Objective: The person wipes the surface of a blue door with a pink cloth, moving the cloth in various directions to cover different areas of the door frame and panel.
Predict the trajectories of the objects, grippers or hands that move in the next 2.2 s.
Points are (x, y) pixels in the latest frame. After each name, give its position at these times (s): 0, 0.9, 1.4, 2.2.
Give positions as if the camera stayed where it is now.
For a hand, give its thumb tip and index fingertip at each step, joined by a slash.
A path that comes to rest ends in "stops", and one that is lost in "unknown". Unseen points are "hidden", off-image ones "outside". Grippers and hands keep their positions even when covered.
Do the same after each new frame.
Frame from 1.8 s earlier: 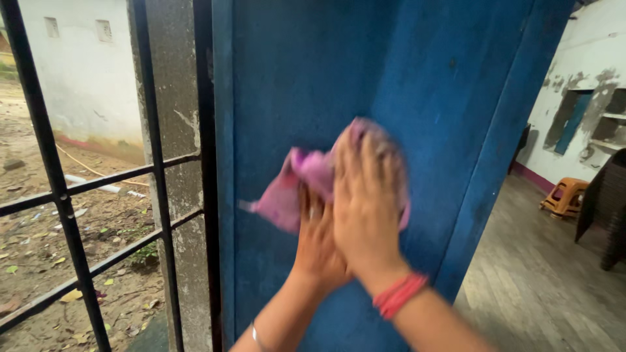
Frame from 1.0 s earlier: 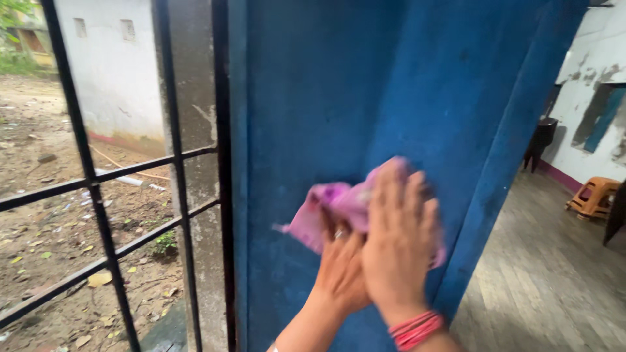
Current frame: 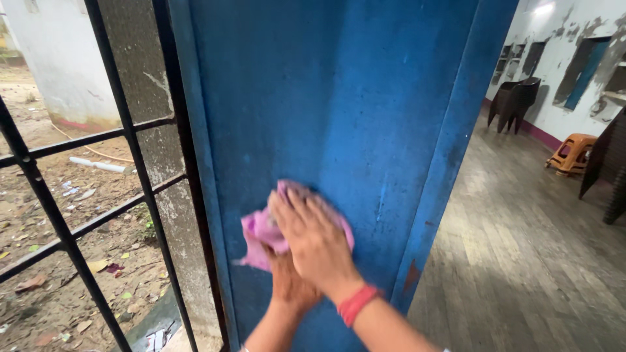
pink patterned cloth: (291, 227) (288, 240) (334, 141) (315, 187)
left hand: (332, 253)/(310, 210) (328, 258)/(307, 218) (383, 206)/(359, 152) (368, 169)/(325, 131)
right hand: (293, 234)/(275, 199) (289, 251)/(275, 219) (348, 161)/(350, 103) (405, 148)/(407, 99)

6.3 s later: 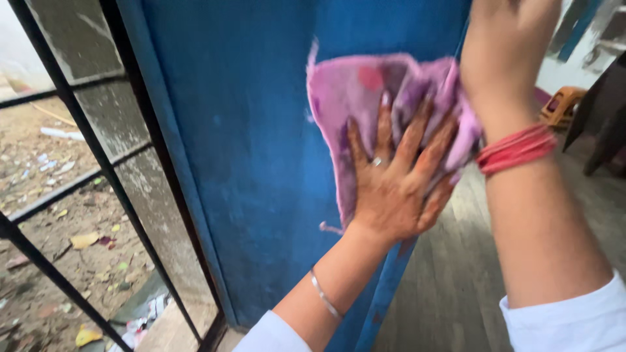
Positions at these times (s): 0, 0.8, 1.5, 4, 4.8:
pink patterned cloth: (386, 127) (171, 6) outside outside outside
left hand: (453, 179)/(450, 120) outside outside outside outside

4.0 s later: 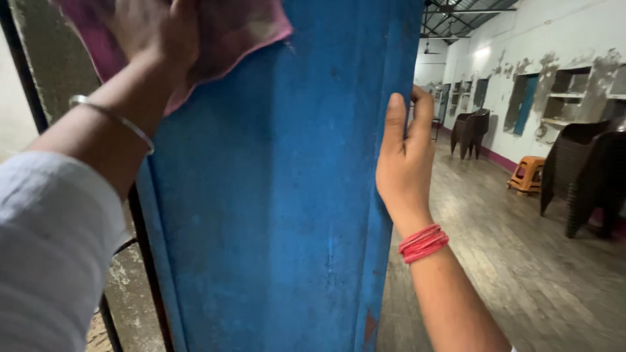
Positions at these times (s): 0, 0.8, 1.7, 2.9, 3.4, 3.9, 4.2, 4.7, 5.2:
pink patterned cloth: (186, 29) (284, 79) (356, 122) (296, 131) (216, 160) (333, 100) (238, 174) (297, 58) (218, 125)
left hand: outside (337, 32)/(323, 21) (395, 126)/(395, 58) (346, 143)/(333, 75) (265, 165)/(238, 113) (375, 118)/(365, 55) (288, 182)/(269, 126) (359, 23)/outside (266, 137)/(241, 70)
right hand: (395, 102)/(396, 94) (406, 115)/(417, 90) (380, 136)/(400, 103) (405, 103)/(403, 88) (399, 96)/(390, 97) (394, 115)/(418, 80) (411, 101)/(405, 99) (403, 107)/(406, 98) (401, 102)/(397, 102)

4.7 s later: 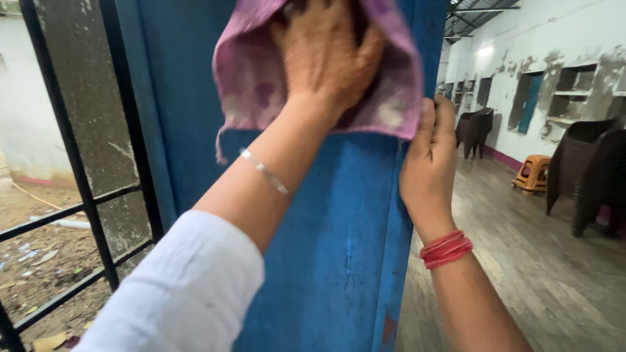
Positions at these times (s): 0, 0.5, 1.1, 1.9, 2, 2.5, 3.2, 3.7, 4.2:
pink patterned cloth: (318, 64) (247, 130) (270, 71) (212, 80) (237, 57) (245, 137) (256, 43) (224, 103) hidden
left hand: (379, 29)/outside (292, 140)/(269, 77) (328, 45)/outside (258, 70)/(213, 32) (292, 36)/outside (298, 147)/(277, 87) (313, 18)/outside (274, 116)/(269, 50) unknown
right hand: (425, 108)/(425, 99) (424, 104)/(418, 103) (425, 106)/(416, 104) (428, 103)/(415, 103) (425, 103)/(415, 102) (430, 105)/(417, 106) (426, 106)/(415, 107) (429, 104)/(419, 103) (427, 103)/(420, 101)

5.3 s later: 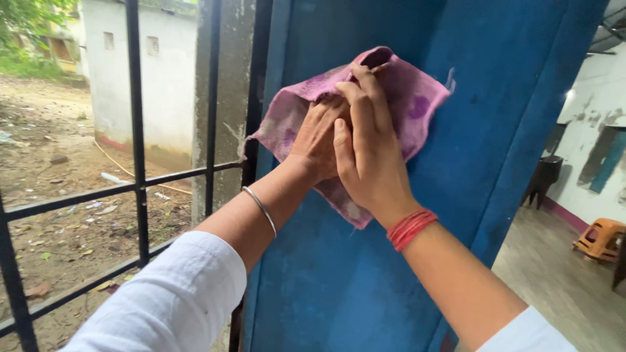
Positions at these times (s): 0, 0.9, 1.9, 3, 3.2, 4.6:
pink patterned cloth: (352, 127) (334, 171) (324, 140) (314, 121) (353, 31) hidden
left hand: (373, 142)/(372, 98) (158, 42)/outside (127, 73)/(121, 74) (138, 113)/(128, 99) (144, 117)/(141, 103) (149, 123)/(144, 112)
right hand: (344, 119)/(345, 81) (310, 164)/(322, 142) (305, 140)/(310, 107) (289, 120)/(290, 90) (339, 6)/outside unknown

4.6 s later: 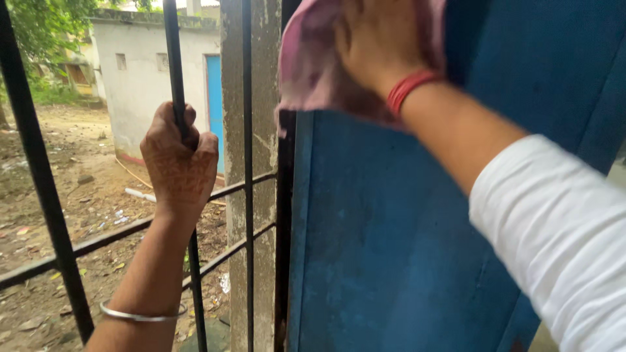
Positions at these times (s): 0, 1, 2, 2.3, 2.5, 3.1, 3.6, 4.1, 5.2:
pink patterned cloth: hidden (378, 21) (377, 61) (377, 72) (342, 119) (401, 32) (345, 147) hidden (403, 73)

